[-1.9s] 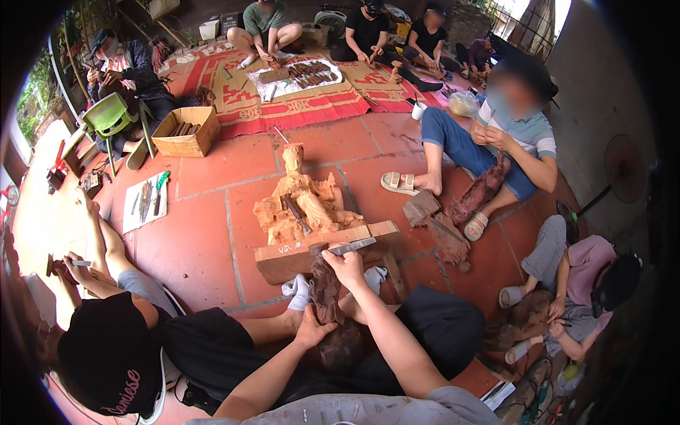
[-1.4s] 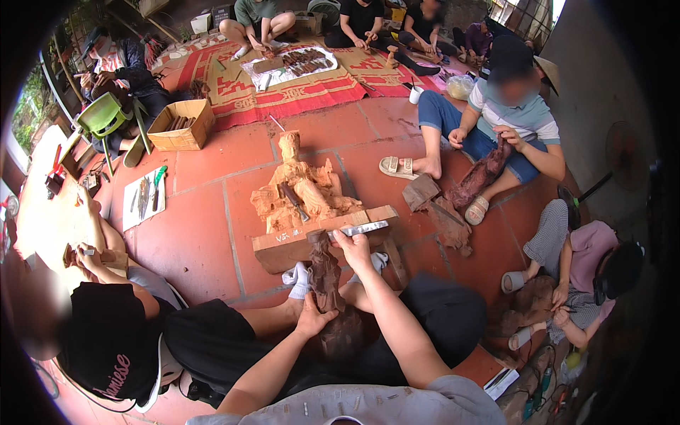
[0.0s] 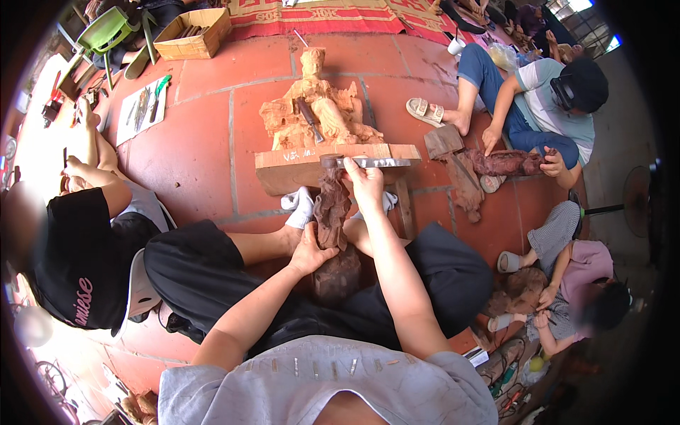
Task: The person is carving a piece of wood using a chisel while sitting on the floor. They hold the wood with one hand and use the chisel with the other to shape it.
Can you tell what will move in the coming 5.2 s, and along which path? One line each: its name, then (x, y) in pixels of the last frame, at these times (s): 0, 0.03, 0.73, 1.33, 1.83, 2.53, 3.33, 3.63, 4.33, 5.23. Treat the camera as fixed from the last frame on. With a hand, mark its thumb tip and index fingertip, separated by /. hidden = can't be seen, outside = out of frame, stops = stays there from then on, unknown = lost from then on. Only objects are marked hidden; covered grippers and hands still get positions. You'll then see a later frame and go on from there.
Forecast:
flat metal chisel: (376, 163) (373, 163) (372, 162) (366, 165) (405, 73) (360, 173) (369, 172) stops
right hand: (345, 158)/(344, 165) (344, 158)/(344, 165) (345, 158)/(344, 167) (338, 163)/(340, 169) (378, 81)/(379, 90) (332, 166)/(338, 169) (338, 166)/(343, 168) (339, 164)/(345, 167) (342, 160)/(346, 167) (343, 160)/(347, 167)

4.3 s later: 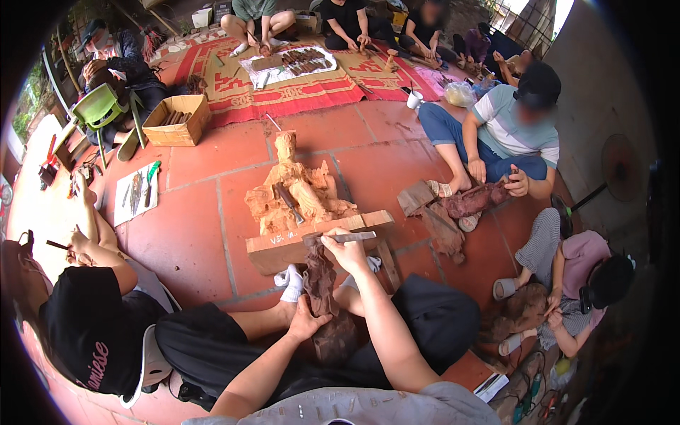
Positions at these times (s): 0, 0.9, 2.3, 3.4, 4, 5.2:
flat metal chisel: (350, 237) (348, 240) (348, 239) (354, 238) (354, 240) (362, 231)
right hand: (322, 237)/(327, 242) (322, 237)/(327, 242) (320, 238)/(324, 240) (327, 235)/(328, 241) (323, 237)/(329, 242) (332, 221)/(332, 228)

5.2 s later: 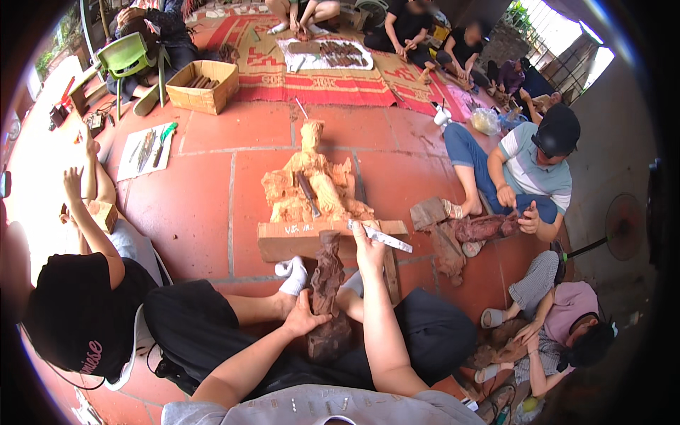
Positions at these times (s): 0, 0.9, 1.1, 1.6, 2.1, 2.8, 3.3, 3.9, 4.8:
dark brown wooden figurine: (326, 293) (321, 281) (322, 278) (318, 277) (320, 280) (325, 277) (327, 275) (331, 275) (328, 281)
flat metal chisel: (381, 237) (322, 209) (322, 209) (319, 205) (327, 209) (375, 256) (371, 281) (367, 299) (400, 247)
left hand: (330, 317)/(309, 289) (342, 297)/(312, 271) (342, 294)/(314, 268) (342, 292)/(315, 265) (342, 293)/(317, 266) (335, 293)/(317, 268) (336, 290)/(318, 265) (338, 292)/(313, 264) (337, 300)/(317, 272)
right hand: (353, 220)/(351, 228) (312, 208)/(319, 210) (311, 206)/(318, 210) (307, 205)/(314, 207) (315, 202)/(318, 207) (377, 246)/(360, 251) (376, 270)/(354, 276) (369, 287)/(352, 293) (402, 234)/(397, 233)

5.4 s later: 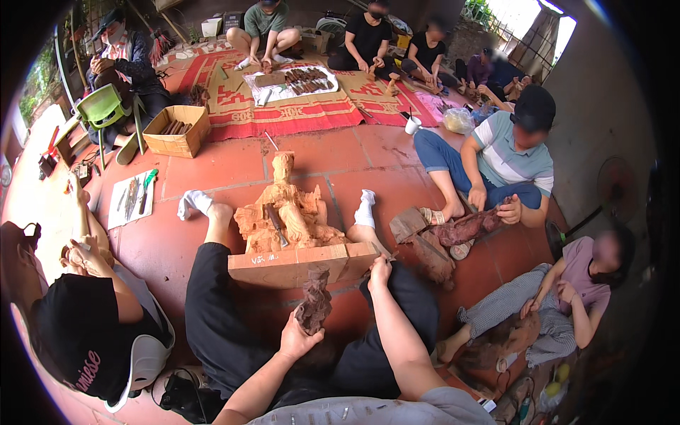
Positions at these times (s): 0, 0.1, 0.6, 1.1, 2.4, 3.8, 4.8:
flat metal chisel: (380, 266) (379, 266) (372, 275) (354, 318) (325, 242) (314, 254) (306, 232)
left hand: (323, 331)/(306, 306) (323, 332)/(306, 306) (321, 325)/(303, 302) (321, 319)/(296, 296) (326, 321)/(301, 295) stops
right hand: (380, 255)/(376, 255) (376, 258)/(373, 256) (368, 269)/(368, 266) (353, 306)/(341, 298) (316, 260)/(323, 257) (308, 265)/(309, 257) (309, 257)/(319, 246)

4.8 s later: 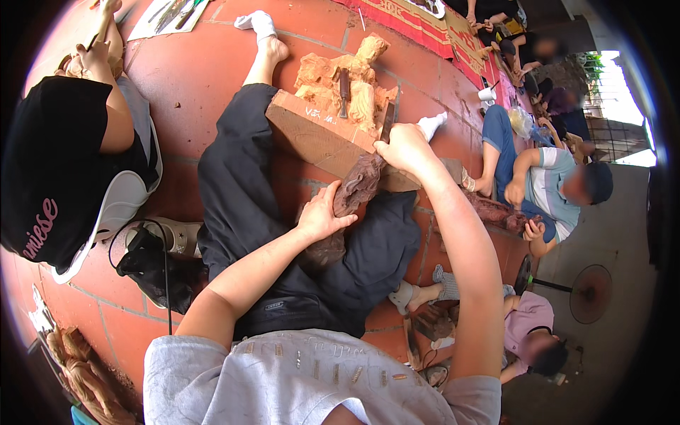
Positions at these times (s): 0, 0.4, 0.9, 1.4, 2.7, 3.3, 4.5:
flat metal chisel: (388, 122) (395, 141) (407, 141) (414, 153) (401, 172) (385, 165) (374, 175)
right hand: (378, 148)/(391, 143) (378, 152)/(387, 146) (386, 152)/(393, 152) (389, 154)/(395, 149) (366, 172)/(368, 176) (357, 170)/(363, 172) (350, 172)/(355, 172)

